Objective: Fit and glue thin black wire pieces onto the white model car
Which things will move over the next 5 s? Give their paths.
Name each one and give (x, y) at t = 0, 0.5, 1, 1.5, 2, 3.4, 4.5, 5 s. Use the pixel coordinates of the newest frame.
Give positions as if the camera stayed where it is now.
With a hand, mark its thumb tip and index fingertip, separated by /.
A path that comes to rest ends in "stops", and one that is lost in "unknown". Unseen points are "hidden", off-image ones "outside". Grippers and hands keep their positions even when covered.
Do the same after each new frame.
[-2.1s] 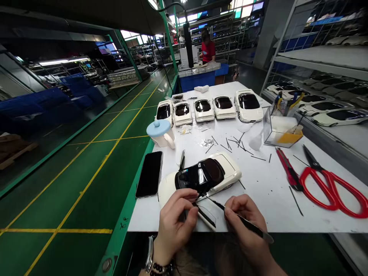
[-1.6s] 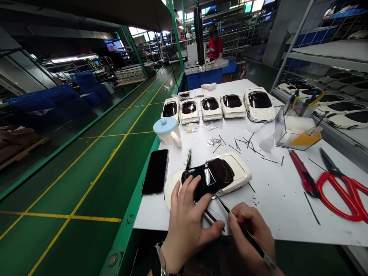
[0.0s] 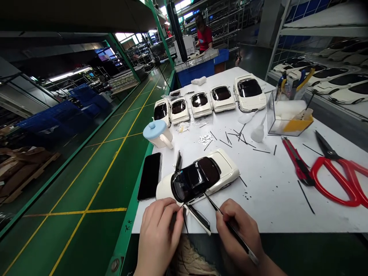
black metal tweezers: (231, 228) (231, 229) (232, 229) (234, 227) (235, 228) (224, 199) (230, 203) (230, 205)
left hand: (181, 211)/(182, 210) (174, 218)/(179, 214) (213, 222)/(203, 196) (213, 218)/(202, 195) (213, 217)/(202, 196) stops
right hand: (220, 215)/(230, 228) (219, 216)/(229, 229) (220, 215)/(229, 227) (222, 215)/(230, 225) (223, 214)/(231, 224) (213, 197)/(218, 198) (216, 197)/(224, 201) (215, 198)/(222, 203)

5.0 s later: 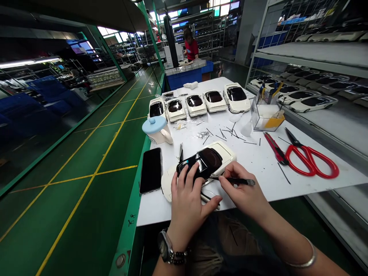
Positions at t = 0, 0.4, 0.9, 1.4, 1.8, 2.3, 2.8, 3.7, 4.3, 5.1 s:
black metal tweezers: (234, 180) (234, 182) (235, 185) (242, 190) (248, 190) (245, 197) (251, 194) (243, 202) (237, 202) (245, 190)
left hand: (219, 194)/(206, 183) (219, 195)/(206, 183) (219, 196)/(205, 184) (217, 202)/(202, 185) (196, 171)/(198, 177) (205, 171)/(205, 176) (204, 172)/(205, 180) (204, 172)/(203, 178) (203, 169)/(200, 174) (204, 175)/(204, 182)
right hand: (222, 177)/(228, 180) (223, 179)/(230, 182) (224, 181)/(231, 185) (228, 184)/(237, 189) (233, 183)/(244, 190) (228, 188)/(237, 194) (235, 186)/(245, 192) (232, 197)/(235, 197) (229, 196)/(232, 200) (238, 182)/(244, 190)

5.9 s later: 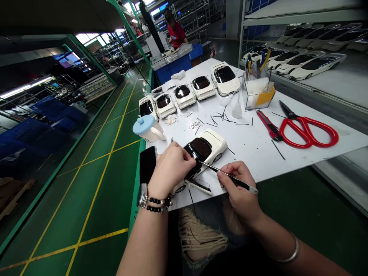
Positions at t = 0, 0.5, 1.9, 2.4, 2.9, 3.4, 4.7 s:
black metal tweezers: (229, 176) (229, 178) (225, 188) (234, 182) (234, 172) (232, 172) (232, 176)
left hand: (191, 160)/(192, 166) (193, 163)/(193, 170) (196, 165)/(196, 171) (194, 166)/(196, 172) (195, 166)/(196, 174) stops
right hand: (220, 171)/(226, 175) (221, 175)/(226, 177) (219, 183)/(223, 189) (222, 175)/(230, 180) (223, 165)/(232, 171) (222, 166)/(231, 171) (220, 170)/(229, 174)

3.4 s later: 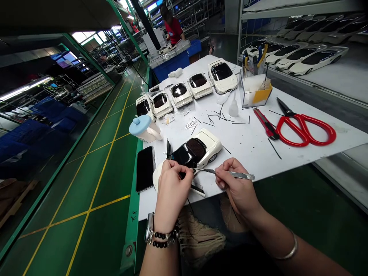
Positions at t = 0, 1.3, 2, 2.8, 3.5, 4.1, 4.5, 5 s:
black metal tweezers: (227, 173) (227, 177) (220, 187) (216, 192) (218, 189) (203, 166) (196, 159) (188, 151)
left hand: (190, 168)/(191, 176) (187, 167)/(189, 175) (186, 182)/(187, 180) (199, 181)/(192, 173) (200, 181)/(193, 172) (197, 183)/(188, 176) stops
right hand: (216, 167)/(226, 172) (215, 171)/(224, 175) (209, 182)/(215, 184) (208, 190)/(212, 193) (209, 184)/(215, 188) (197, 169)/(198, 169) (183, 169)/(182, 167) (189, 165)/(187, 166)

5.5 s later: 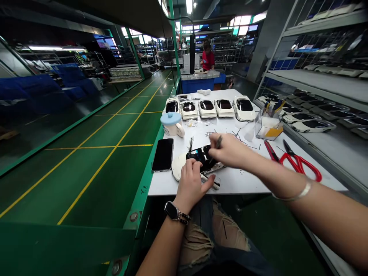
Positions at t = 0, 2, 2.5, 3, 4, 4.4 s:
black metal tweezers: (219, 143) hidden hidden (283, 168) (262, 167) (282, 144)
long thin glue applicator rod: hidden hidden hidden (247, 159) (231, 160) hidden
left hand: (212, 174)/(203, 166) (184, 162)/(182, 163) (182, 162)/(182, 164) (183, 162)/(183, 165) (205, 178)/(191, 158) (201, 170)/(191, 153)

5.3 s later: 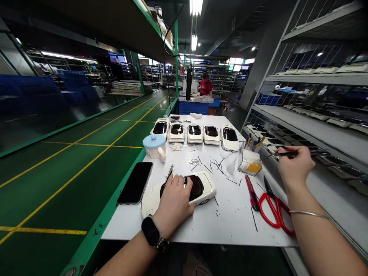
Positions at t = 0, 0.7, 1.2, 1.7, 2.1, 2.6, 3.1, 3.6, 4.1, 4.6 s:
white model car with opening doors: (185, 190) (190, 203) (185, 189) (192, 191) (191, 191) (187, 185) stops
black metal tweezers: (286, 154) (219, 197) (232, 204) (250, 213) (229, 211) (202, 200) (199, 183) (202, 183) (209, 183) (212, 159)
left hand: (189, 203)/(190, 181) (190, 213)/(194, 187) (178, 206)/(173, 184) (182, 219)/(186, 179) (173, 205)/(169, 176) (167, 195)/(164, 182) (162, 195)/(162, 186) (169, 200)/(172, 194) (179, 197)/(184, 195) (182, 196)/(188, 195)
right hand: (277, 150)/(282, 149) (208, 196)/(211, 193) unknown

